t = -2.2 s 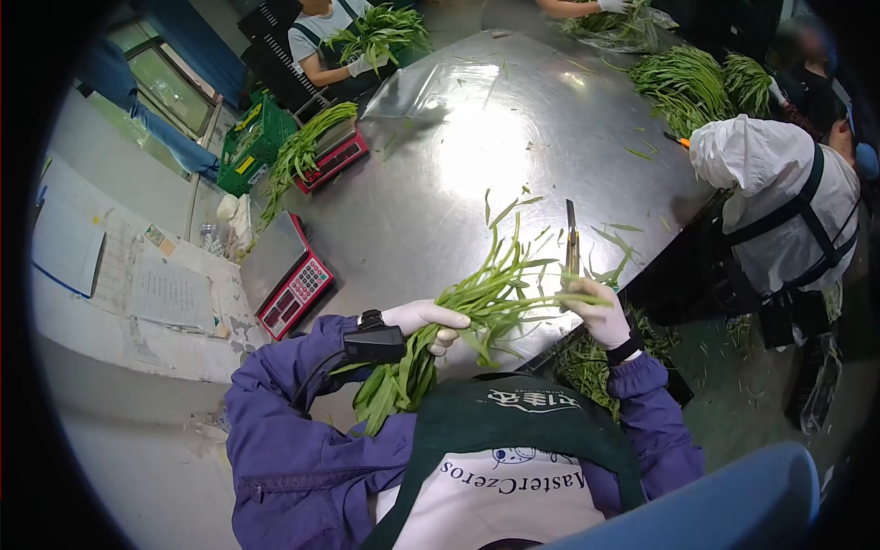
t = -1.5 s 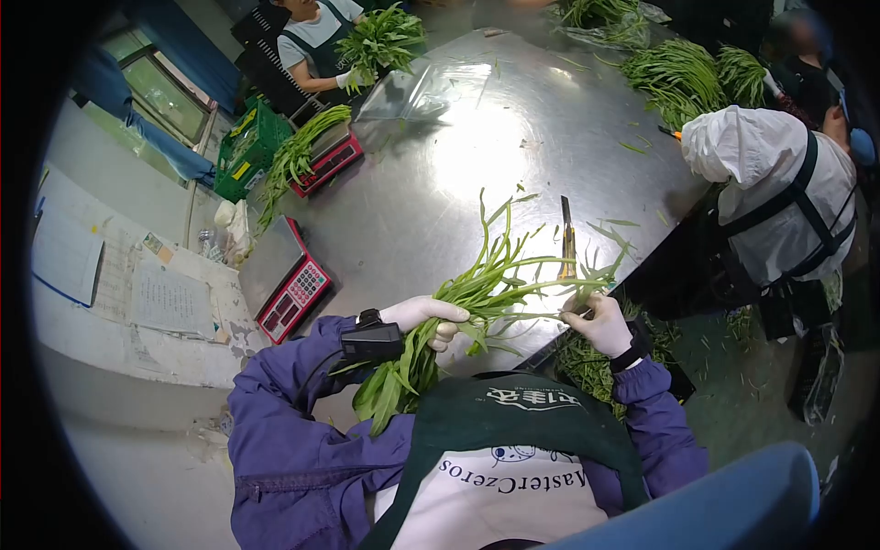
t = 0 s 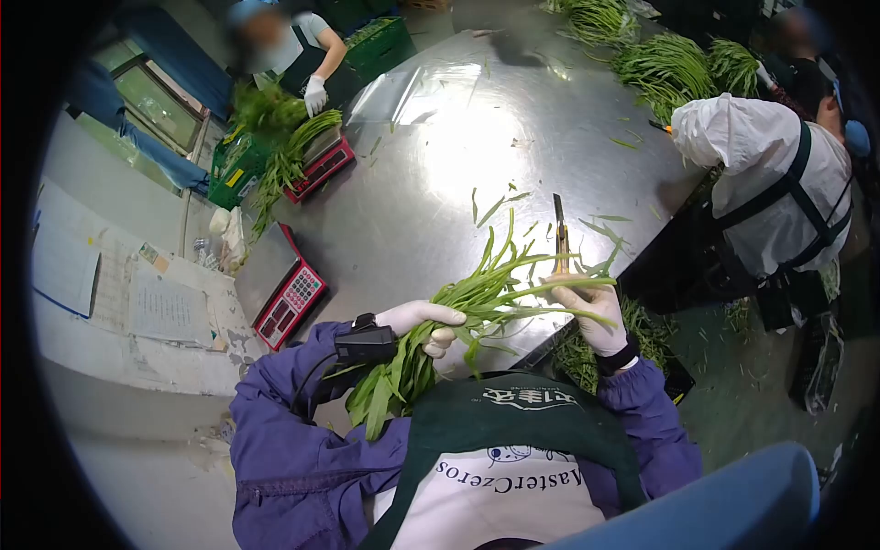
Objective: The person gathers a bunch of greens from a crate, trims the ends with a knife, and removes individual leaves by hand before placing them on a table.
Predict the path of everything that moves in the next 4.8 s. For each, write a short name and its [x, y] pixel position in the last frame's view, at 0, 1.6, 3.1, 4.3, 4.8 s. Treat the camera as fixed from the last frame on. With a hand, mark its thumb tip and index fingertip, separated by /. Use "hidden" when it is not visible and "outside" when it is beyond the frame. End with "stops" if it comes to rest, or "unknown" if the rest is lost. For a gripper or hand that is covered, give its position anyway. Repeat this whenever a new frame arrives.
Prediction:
small bunch of leafy greens: [443, 319] [451, 331] [503, 299] [366, 244] [367, 246]
left hand: [462, 316]/[468, 324] [466, 334]/[473, 341] [461, 329]/[465, 289] [409, 249]/[422, 240] [419, 252]/[429, 246]
right hand: [557, 293]/[549, 280] [521, 314]/[515, 314] [564, 230]/[556, 218] [444, 303]/[446, 268] [430, 311]/[429, 310]

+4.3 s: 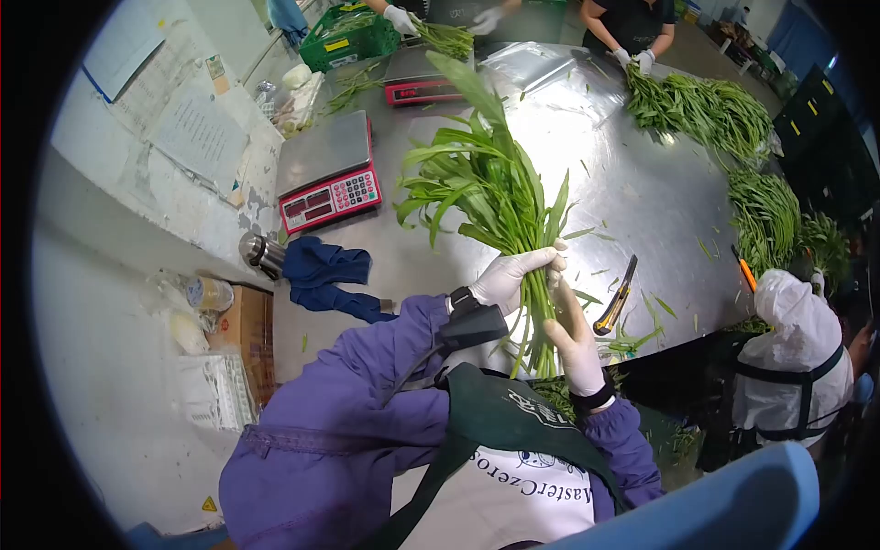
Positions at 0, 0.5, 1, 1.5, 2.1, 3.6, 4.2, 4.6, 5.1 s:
small bunch of leafy greens: [502, 213] [498, 213] [500, 237] [549, 255] [553, 270] [554, 264] [537, 250] [577, 90] [436, 152]
left hand: [548, 249]/[559, 247] [542, 252]/[550, 251] [539, 268]/[547, 270] [562, 295]/[565, 295] [565, 313]/[570, 302] [567, 300]/[574, 294] [560, 301]/[565, 290] [455, 276]/[457, 264] [442, 257]/[439, 240]
right hand: [550, 320]/[561, 285] [528, 317]/[529, 316] [529, 328]/[533, 329] [547, 297]/[562, 292] [592, 294]/[599, 286] [553, 330]/[569, 298] [556, 328]/[555, 328] [552, 148]/[555, 153] [488, 166]/[484, 150]

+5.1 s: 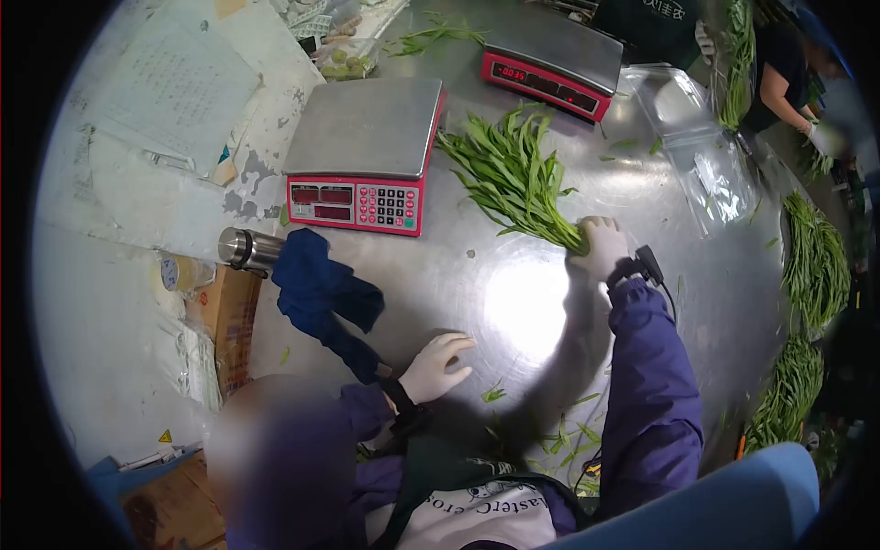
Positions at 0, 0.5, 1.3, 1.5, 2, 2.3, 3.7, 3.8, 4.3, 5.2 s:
yellow and black utility knife: [594, 466] [623, 452] [558, 530] [594, 532] [505, 429] [454, 478] hidden hidden [491, 443] [491, 443]
bunch of long-stemmed greens: hidden hidden hidden hidden [312, 499] [312, 499] [330, 503] [329, 502] [317, 519] [345, 526]
bunch of long-stemmed greens: hidden hidden hidden hidden hidden hidden [325, 501] [324, 499] [312, 518] [342, 530]
left hand: [467, 371]/[473, 343] [513, 418]/[529, 377] [635, 406]/[648, 377] [562, 520]/[584, 510] [394, 522]/[397, 508] [356, 529]/[358, 521] [317, 493]/[317, 491] [315, 496]/[316, 493] [305, 517]/[306, 504] [311, 494]/[313, 493]
right hand: [579, 254]/[585, 227] [609, 468]/[639, 465] [547, 549]/[550, 548] outside [509, 477]/[513, 469] [410, 514]/[407, 506] [310, 496]/[312, 490] [309, 484]/[311, 476] [307, 510]/[307, 505] [324, 510]/[321, 499]

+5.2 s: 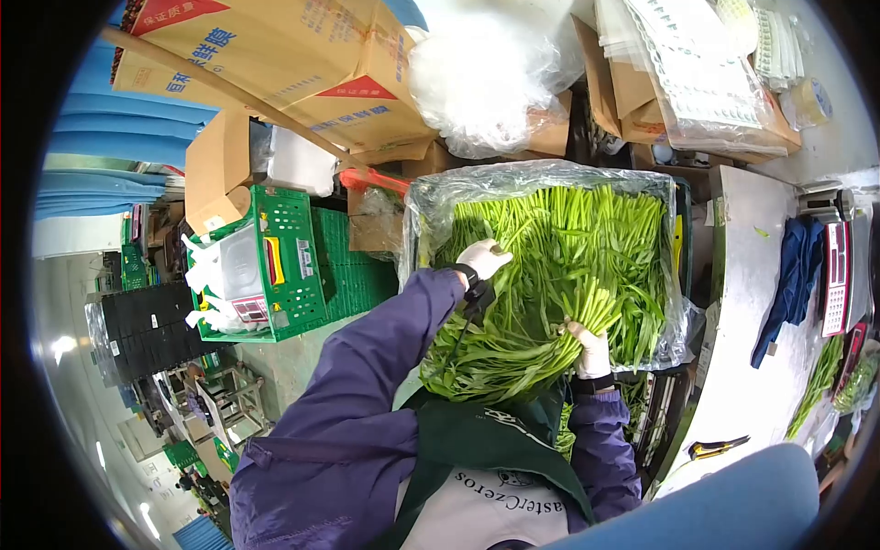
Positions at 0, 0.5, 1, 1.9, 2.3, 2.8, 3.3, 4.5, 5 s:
bunch of long-stemmed greens: [529, 357] [542, 364] [622, 388] [686, 523] [714, 530] [767, 484] [769, 466] [743, 492] [798, 455]
bunch of long-stemmed greens: [536, 364] [550, 372] [629, 403] [681, 536] [710, 543] [767, 497] [770, 478] [742, 504] [795, 469]
left hand: [515, 264]/[499, 258] [499, 281]/[493, 262] [641, 367]/[643, 350] [686, 502]/[692, 492] [728, 535]/[736, 518] [794, 486]/[790, 478] [774, 482]/[792, 458] [740, 514]/[753, 497] [735, 509]/[739, 512]
right hand: [571, 328]/[575, 310] [577, 347]/[584, 330] [655, 382]/[666, 359] outside/[737, 525] [737, 546]/[754, 531] [789, 489]/[794, 484] [790, 489]/[799, 463] [767, 500]/[773, 482] [740, 528]/[762, 492]

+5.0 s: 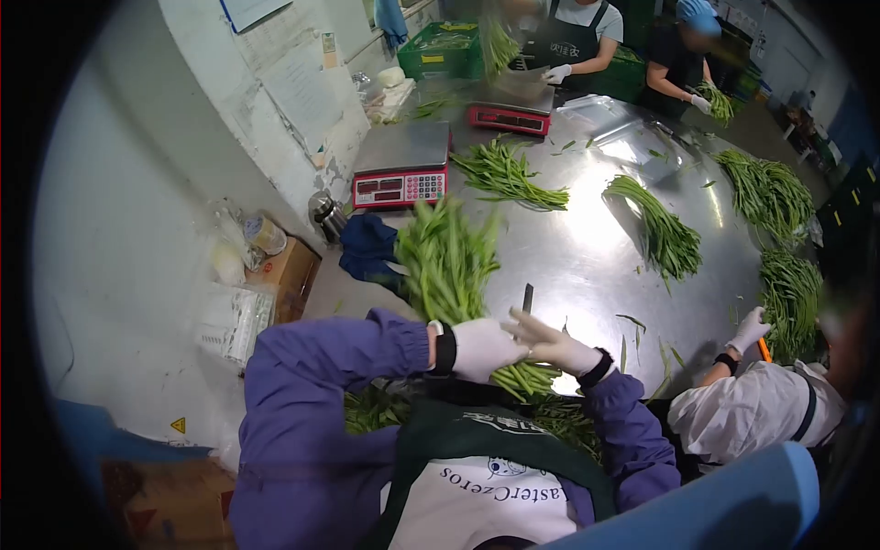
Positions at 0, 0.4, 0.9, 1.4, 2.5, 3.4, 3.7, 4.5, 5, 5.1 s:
bunch of long-stemmed greens: [457, 286] [511, 309] [458, 276] [449, 263] [451, 299] [451, 298] [364, 259] [451, 281] [466, 283] [469, 285]
bunch of long-stemmed greens: [467, 286] [526, 308] [479, 274] [478, 260] [480, 298] [506, 288] [647, 236] [572, 281] stops
left hand: [492, 373]/[514, 355] [479, 349]/[509, 323] [456, 288]/[493, 298] [482, 327]/[484, 312] [467, 332]/[479, 334] [427, 345]/[431, 329] [392, 297]/[395, 286] [489, 292]/[492, 292] [507, 319]/[509, 315] [508, 331]/[505, 329]
right hand: [527, 352]/[514, 312] [489, 371]/[479, 366] [475, 363]/[450, 349] [462, 351]/[474, 313] [485, 340]/[480, 335] [530, 324]/[529, 317] [612, 286]/[616, 283] [495, 312]/[512, 287] [490, 348]/[494, 336] [495, 352]/[496, 346]

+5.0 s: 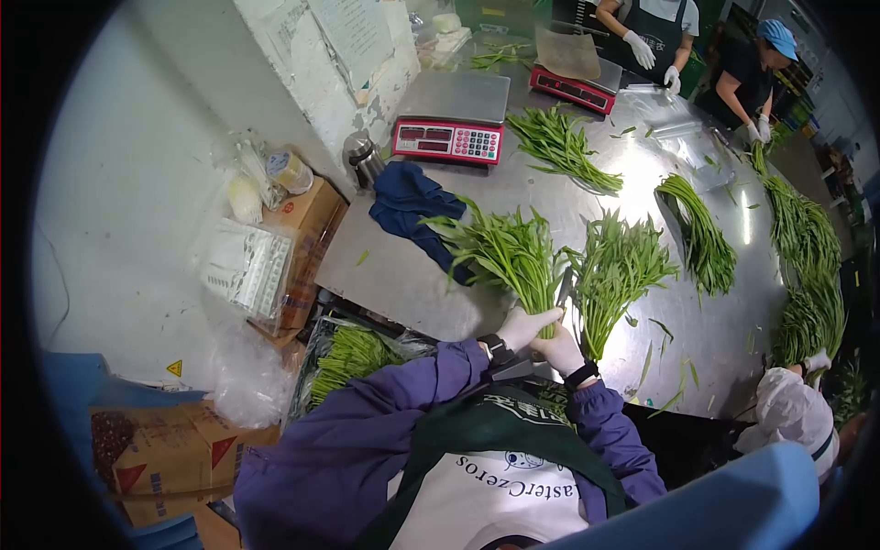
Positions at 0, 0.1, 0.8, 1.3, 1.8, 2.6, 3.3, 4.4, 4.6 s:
yellow and black utility knife: [564, 293] [564, 293] [568, 304] [590, 382] [660, 472] [642, 497] [635, 462] [697, 344] [697, 344]
bunch of long-stemmed greens: [516, 261] [518, 264] [445, 329] [493, 329] [584, 425] [614, 463] [646, 458] [656, 361] [660, 361]
left hand: [554, 309]/[554, 304] [551, 322]/[547, 318] [504, 315]/[514, 298] [552, 321]/[553, 327] [622, 444]/[615, 449] [632, 478]/[642, 469] [662, 454]/[681, 445] [707, 310]/[707, 315] [706, 314]/[708, 321]
right hand: [530, 337]/[534, 324] [532, 340]/[533, 334] [544, 319]/[564, 315] [568, 397]/[567, 379] [618, 454]/[625, 447] [626, 481]/[622, 481] [631, 452]/[627, 451] [629, 367]/[660, 355] [631, 373]/[639, 362]

